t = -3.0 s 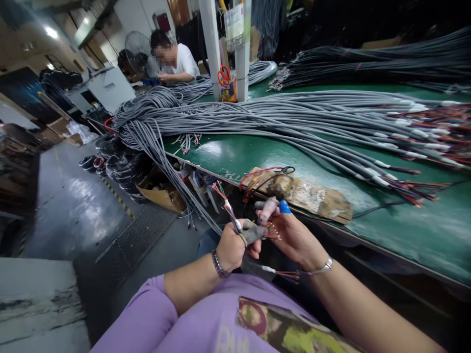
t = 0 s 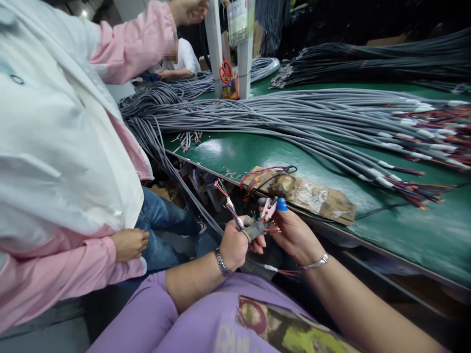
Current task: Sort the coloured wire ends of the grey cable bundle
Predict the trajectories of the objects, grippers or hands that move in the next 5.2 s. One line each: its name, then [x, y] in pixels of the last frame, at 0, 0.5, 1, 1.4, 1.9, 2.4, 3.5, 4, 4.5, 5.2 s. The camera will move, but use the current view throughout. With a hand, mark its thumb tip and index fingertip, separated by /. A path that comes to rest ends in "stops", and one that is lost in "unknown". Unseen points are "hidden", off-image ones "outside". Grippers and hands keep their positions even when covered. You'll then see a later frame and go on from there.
grey cable bundle with coloured wire ends: [244, 228] [242, 232] [253, 239] [243, 231] [244, 229] [243, 236] [250, 245] [242, 239] [241, 236] [240, 235]
left hand: [265, 223]/[260, 236] [264, 229]/[259, 240] [276, 242]/[268, 251] [265, 229]/[258, 237] [266, 228]/[260, 237] [267, 236]/[257, 246] [275, 248]/[267, 259] [263, 236]/[261, 250] [259, 231]/[256, 241] [258, 229]/[256, 241]
right hand: [281, 197]/[264, 210] [277, 202]/[266, 209] [274, 204]/[266, 219] [275, 205]/[265, 211] [274, 203]/[262, 209] [269, 228]/[265, 235] [263, 239]/[265, 243] [263, 237]/[266, 239] [260, 232]/[264, 235] [263, 232]/[265, 236]

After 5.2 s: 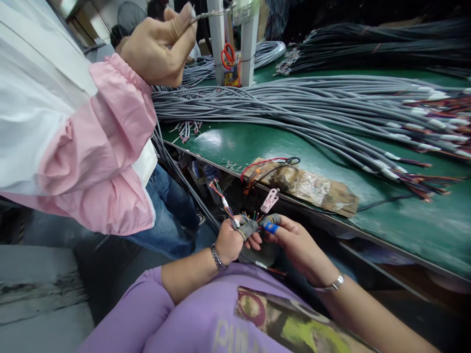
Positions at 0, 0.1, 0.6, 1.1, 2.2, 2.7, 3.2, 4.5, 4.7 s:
right hand: [263, 224]/[265, 228] [262, 222]/[262, 224] [258, 220]/[263, 227] [277, 207]/[265, 217] [284, 188]/[263, 204] [277, 195]/[264, 205] [281, 192]/[256, 202] [284, 195]/[268, 203] [276, 207]/[265, 223]

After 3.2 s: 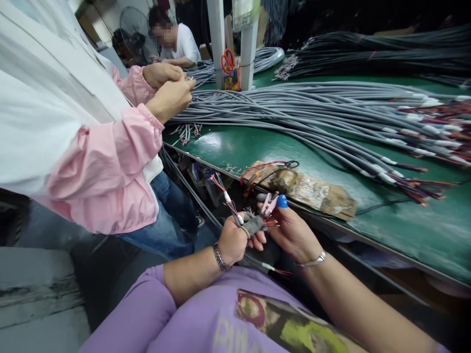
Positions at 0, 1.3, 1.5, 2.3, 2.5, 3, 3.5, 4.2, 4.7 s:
grey cable bundle with coloured wire ends: [242, 224] [238, 225] [239, 230] [248, 245] [242, 239] [238, 232] [239, 233] [238, 228] [243, 223]
left hand: [263, 217]/[259, 230] [257, 218]/[255, 231] [256, 223]/[255, 236] [277, 249]/[262, 257] [267, 240]/[259, 251] [256, 227]/[251, 239] [260, 230]/[256, 243] [256, 223]/[255, 233] [265, 219]/[262, 230]
right hand: [280, 195]/[255, 204] [283, 198]/[267, 206] [275, 210]/[265, 226] [259, 241]/[265, 244] [259, 231]/[265, 239] [269, 236]/[264, 236] [262, 228]/[265, 233] [280, 205]/[263, 213] [283, 193]/[260, 205]

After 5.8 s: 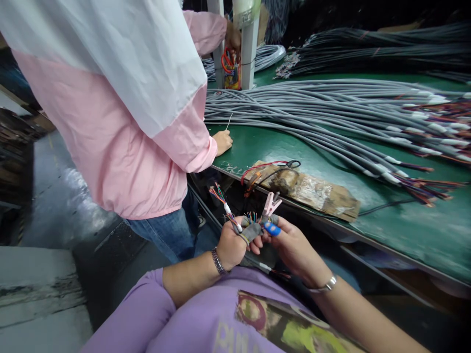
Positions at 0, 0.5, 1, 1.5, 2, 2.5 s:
right hand: [266, 223]/[263, 229] [261, 228]/[261, 231] [262, 227]/[261, 228] [262, 226]/[263, 232] [274, 204]/[267, 215] [282, 191]/[265, 205]

